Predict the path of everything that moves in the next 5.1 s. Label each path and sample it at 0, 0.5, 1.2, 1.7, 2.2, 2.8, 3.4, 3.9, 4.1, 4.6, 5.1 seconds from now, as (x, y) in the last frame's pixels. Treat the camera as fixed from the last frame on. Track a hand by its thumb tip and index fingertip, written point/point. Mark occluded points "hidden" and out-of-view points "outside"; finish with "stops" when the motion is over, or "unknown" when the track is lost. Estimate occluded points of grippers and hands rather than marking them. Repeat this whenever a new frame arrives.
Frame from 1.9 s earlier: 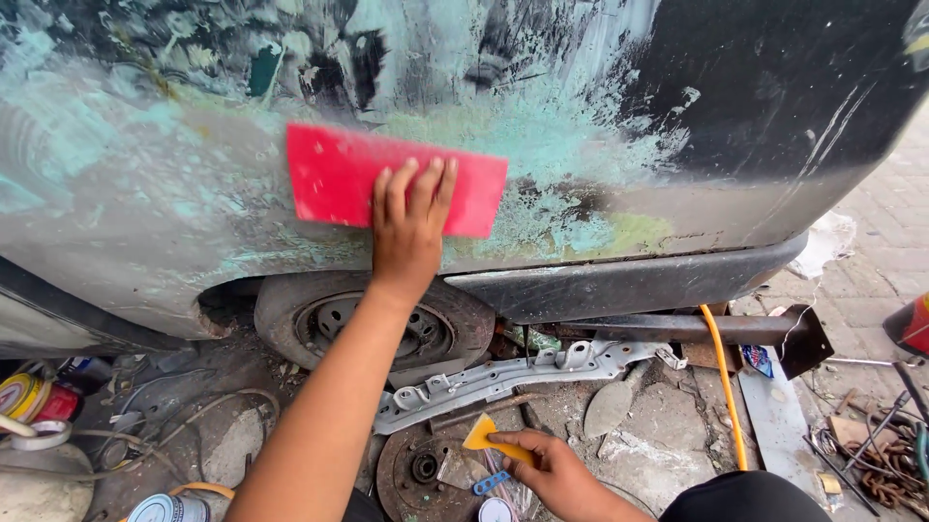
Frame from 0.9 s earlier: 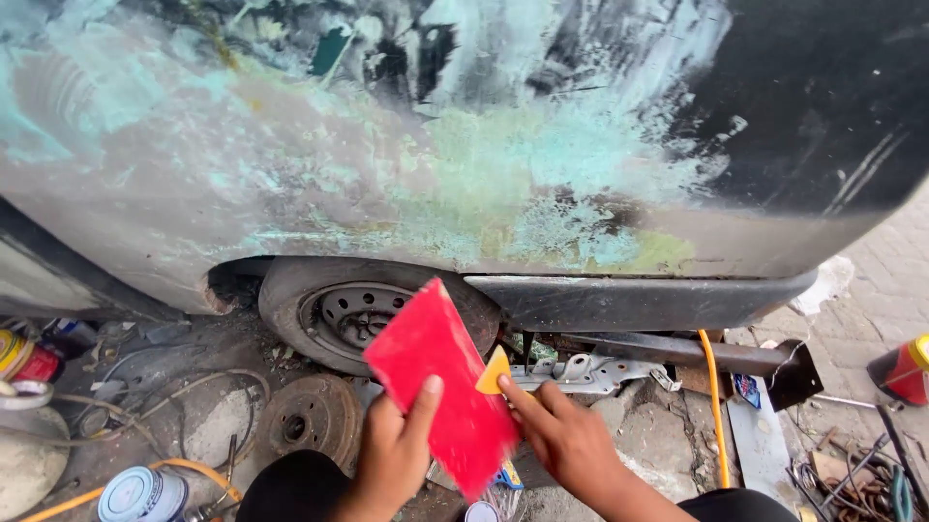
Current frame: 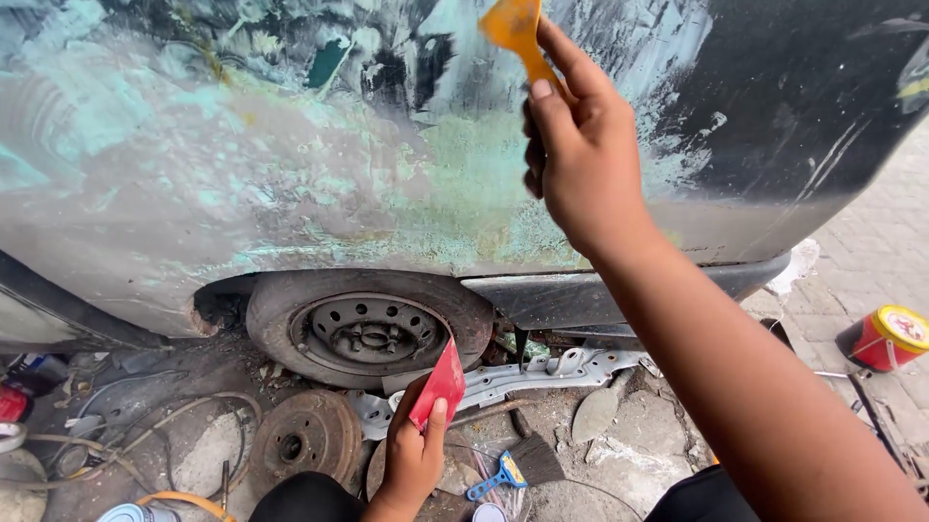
red rectangular putty spreader: (440, 387) (426, 386) (482, 313) (493, 155) (589, 58) (461, 198) (506, 391) (490, 421) (469, 398) (513, 430) (488, 422)
small yellow plastic scraper: (521, 32) (501, 244) (517, 347) (527, 404) (527, 410) (528, 402) (514, 422) (554, 344) (505, 391) (513, 389) (572, 342)
left hand: (440, 402)/(446, 379) (426, 398)/(428, 389) (445, 298)/(447, 291) (465, 152)/(464, 145) (583, 60)/outside (490, 211)/(523, 178) (501, 408)/(510, 373) (490, 414)/(477, 437) (460, 393)/(465, 413) (500, 436)/(520, 411) (487, 411)/(481, 428)
right hand: (535, 95)/(535, 33) (508, 279)/(506, 237) (549, 404)/(543, 373) (541, 434)/(527, 402) (538, 440)/(527, 406) (539, 430)/(527, 400) (529, 440)/(516, 431) (562, 375)/(551, 343) (537, 421)/(516, 387) (534, 415)/(512, 410) (575, 377)/(566, 343)

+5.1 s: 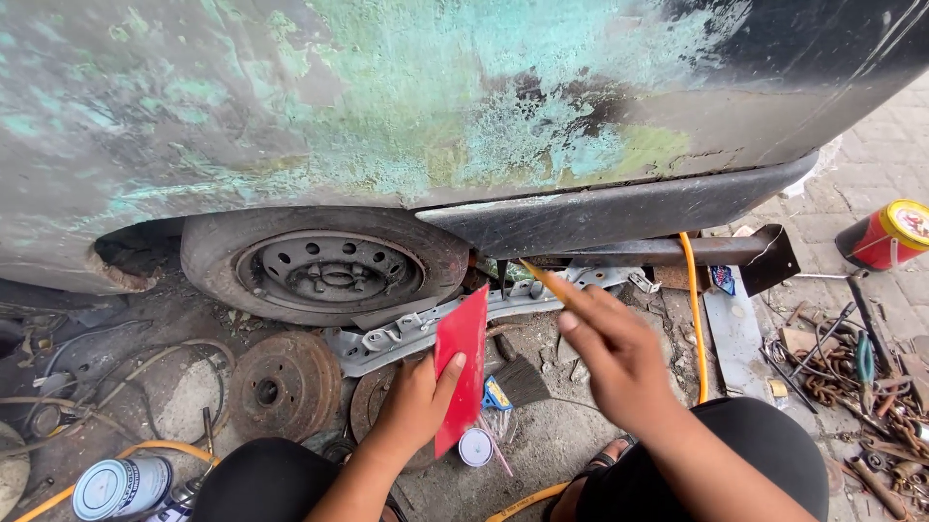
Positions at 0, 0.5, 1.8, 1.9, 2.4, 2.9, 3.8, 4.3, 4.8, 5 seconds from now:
red rectangular putty spreader: (462, 368) (360, 396) (420, 396) (490, 406) (445, 346) (359, 403) (461, 363) (464, 390) (462, 366) (456, 358)
small yellow plastic scraper: (553, 283) (498, 349) (510, 340) (500, 336) (584, 299) (506, 355) (477, 331) (498, 346) (578, 287) (488, 320)
left hand: (459, 357)/(455, 373) (392, 395)/(363, 376) (436, 419)/(412, 374) (475, 410)/(492, 382) (441, 348)/(447, 357) (380, 399)/(387, 363) (442, 350)/(459, 362) (462, 401)/(465, 368) (461, 358)/(457, 379) (454, 351)/(458, 369)
right hand: (557, 324)/(545, 285) (512, 367)/(494, 353) (521, 365)/(505, 342) (511, 362)/(489, 349) (604, 339)/(584, 319) (522, 368)/(513, 369) (509, 361)/(489, 333) (513, 350)/(494, 352) (591, 322)/(572, 288) (517, 348)/(503, 315)

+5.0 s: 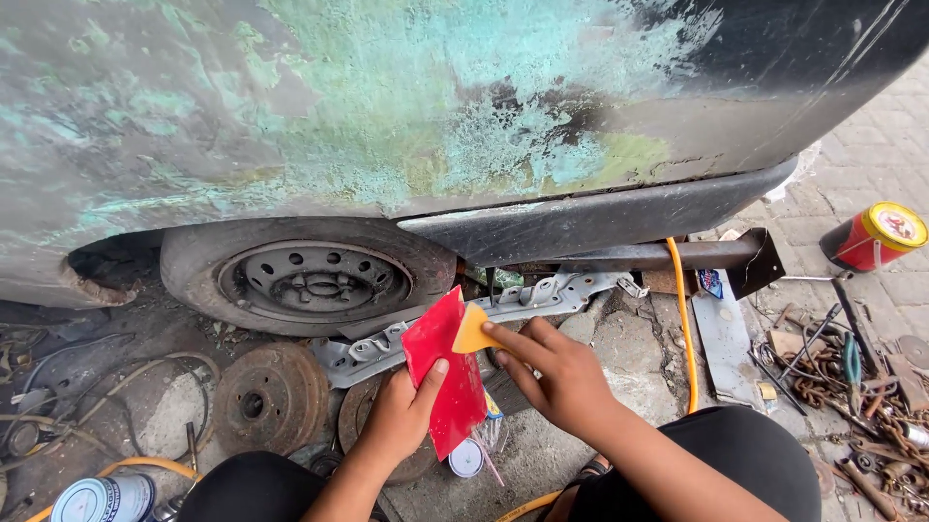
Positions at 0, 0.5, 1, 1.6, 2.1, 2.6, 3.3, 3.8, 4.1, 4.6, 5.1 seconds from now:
red rectangular putty spreader: (444, 371) (406, 392) (443, 339) (393, 413) (453, 361) (348, 354) (453, 377) (384, 409) (457, 350) (388, 346) (439, 357)
small yellow plastic scraper: (475, 332) (475, 362) (551, 297) (483, 361) (558, 289) (478, 356) (502, 305) (485, 352) (499, 336) (481, 352) (527, 278)
left hand: (442, 364)/(446, 381) (422, 395)/(412, 364) (442, 358)/(444, 355) (418, 412)/(402, 375) (445, 381)/(450, 370) (369, 379)/(365, 353) (452, 374)/(449, 399) (396, 418)/(394, 383) (440, 388)/(453, 339) (391, 366)/(393, 360) (414, 379)/(435, 337)
right hand: (504, 360)/(490, 327) (492, 363)/(494, 384) (568, 323)/(545, 299) (501, 366)/(487, 370) (582, 311)/(553, 289) (501, 371)/(490, 354) (528, 338)/(510, 312) (506, 362)/(493, 360) (527, 347)/(500, 341) (513, 381)/(491, 352) (556, 293)/(528, 293)

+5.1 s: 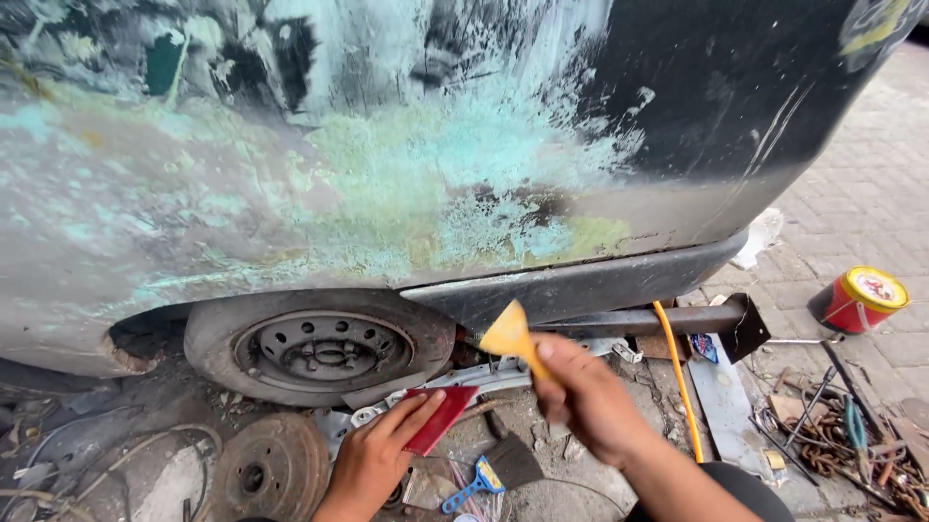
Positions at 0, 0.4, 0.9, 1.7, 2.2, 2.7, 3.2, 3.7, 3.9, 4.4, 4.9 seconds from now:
red rectangular putty spreader: (438, 416) (432, 409) (399, 256) (351, 178) (421, 151) (496, 409) (440, 414) (411, 399) (408, 399) (379, 385) (399, 83)
small yellow plastic scraper: (514, 338) (456, 36) (586, 272) (562, 341) (556, 346) (515, 366) (474, 385) (432, 73) (533, 88) (562, 107) (577, 311)
left hand: (415, 439)/(435, 395) (427, 409)/(429, 431) (378, 296)/(378, 245) (402, 199)/(446, 150) (460, 162)/(502, 107) (477, 423)/(501, 377) (425, 410)/(433, 420) (396, 396)/(400, 394) (393, 398)/(395, 398) (364, 386)/(367, 376) (401, 127)/(371, 36)
right hand: (539, 350)/(516, 352) (510, 83)/(468, 43) (605, 310)/(592, 272) (580, 373)/(568, 337) (572, 374)/(561, 339) (519, 396)/(516, 407) (509, 411)/(490, 380) (482, 122)/(444, 89) (577, 118)/(536, 84) (604, 147)/(570, 104) (588, 349)/(583, 311)

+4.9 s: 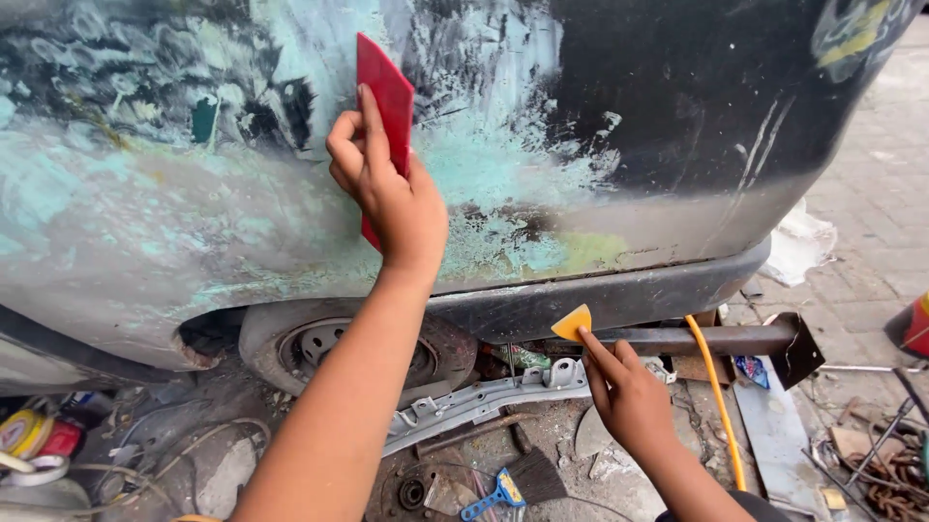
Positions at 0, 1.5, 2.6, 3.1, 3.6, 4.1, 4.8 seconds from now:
red rectangular putty spreader: (386, 130) (562, 277) (378, 405) (425, 422) (416, 444) (400, 403) (350, 389)
small yellow plastic scraper: (576, 326) (599, 337) (482, 406) (489, 324) (385, 252) (263, 168) (330, 131)
left hand: (393, 164)/(358, 97) (537, 304)/(556, 265) (380, 436)/(384, 419) (424, 427)/(421, 432) (408, 457)/(402, 415) (395, 399)/(401, 415) (342, 399)/(359, 404)
right hand: (587, 364)/(581, 327) (614, 368)/(604, 334) (499, 428)/(486, 404) (502, 362)/(496, 327) (479, 424)/(465, 426) (314, 191)/(274, 165) (391, 162)/(341, 126)

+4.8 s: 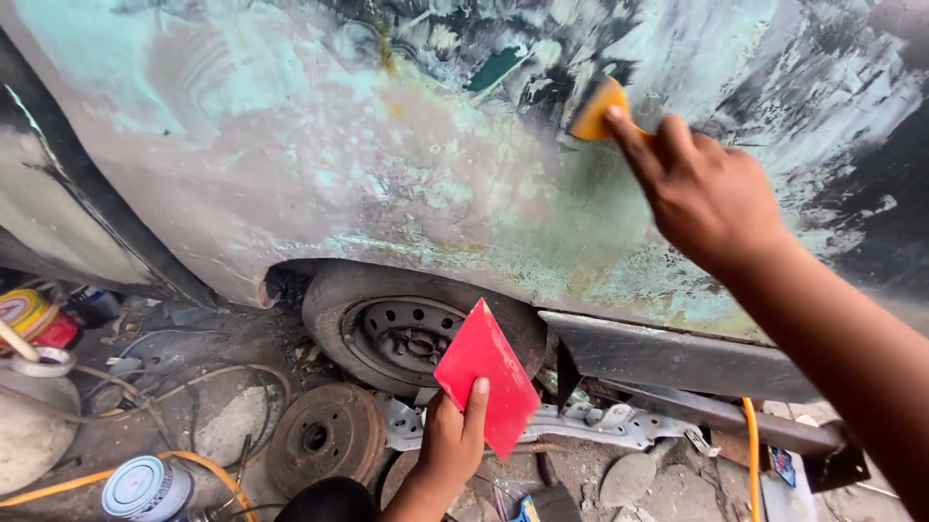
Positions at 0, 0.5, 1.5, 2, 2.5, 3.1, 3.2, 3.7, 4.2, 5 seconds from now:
red rectangular putty spreader: (488, 378) (529, 105) (641, 240) (594, 220) (639, 418) (552, 443) (513, 406) (548, 412) (495, 394) (571, 259)
small yellow plastic scraper: (604, 113) (620, 402) (627, 434) (666, 426) (627, 453) (580, 439) (579, 452) (623, 347) (643, 195) (614, 446)
left hand: (485, 388)/(487, 396) (520, 157)/(516, 101) (647, 251)/(695, 203) (599, 230)/(652, 185) (631, 434)/(644, 395) (545, 441)/(544, 462) (517, 427)/(511, 422) (529, 426)/(540, 389) (500, 404)/(494, 412) (573, 268)/(621, 227)
right hand: (658, 165)/(621, 111) (642, 453)/(637, 403) (645, 476)/(636, 429) (679, 466)/(674, 419) (651, 474)/(623, 452) (610, 482)/(600, 439) (607, 490)/(594, 449) (645, 371)/(646, 390) (671, 252)/(644, 204) (637, 492)/(614, 451)

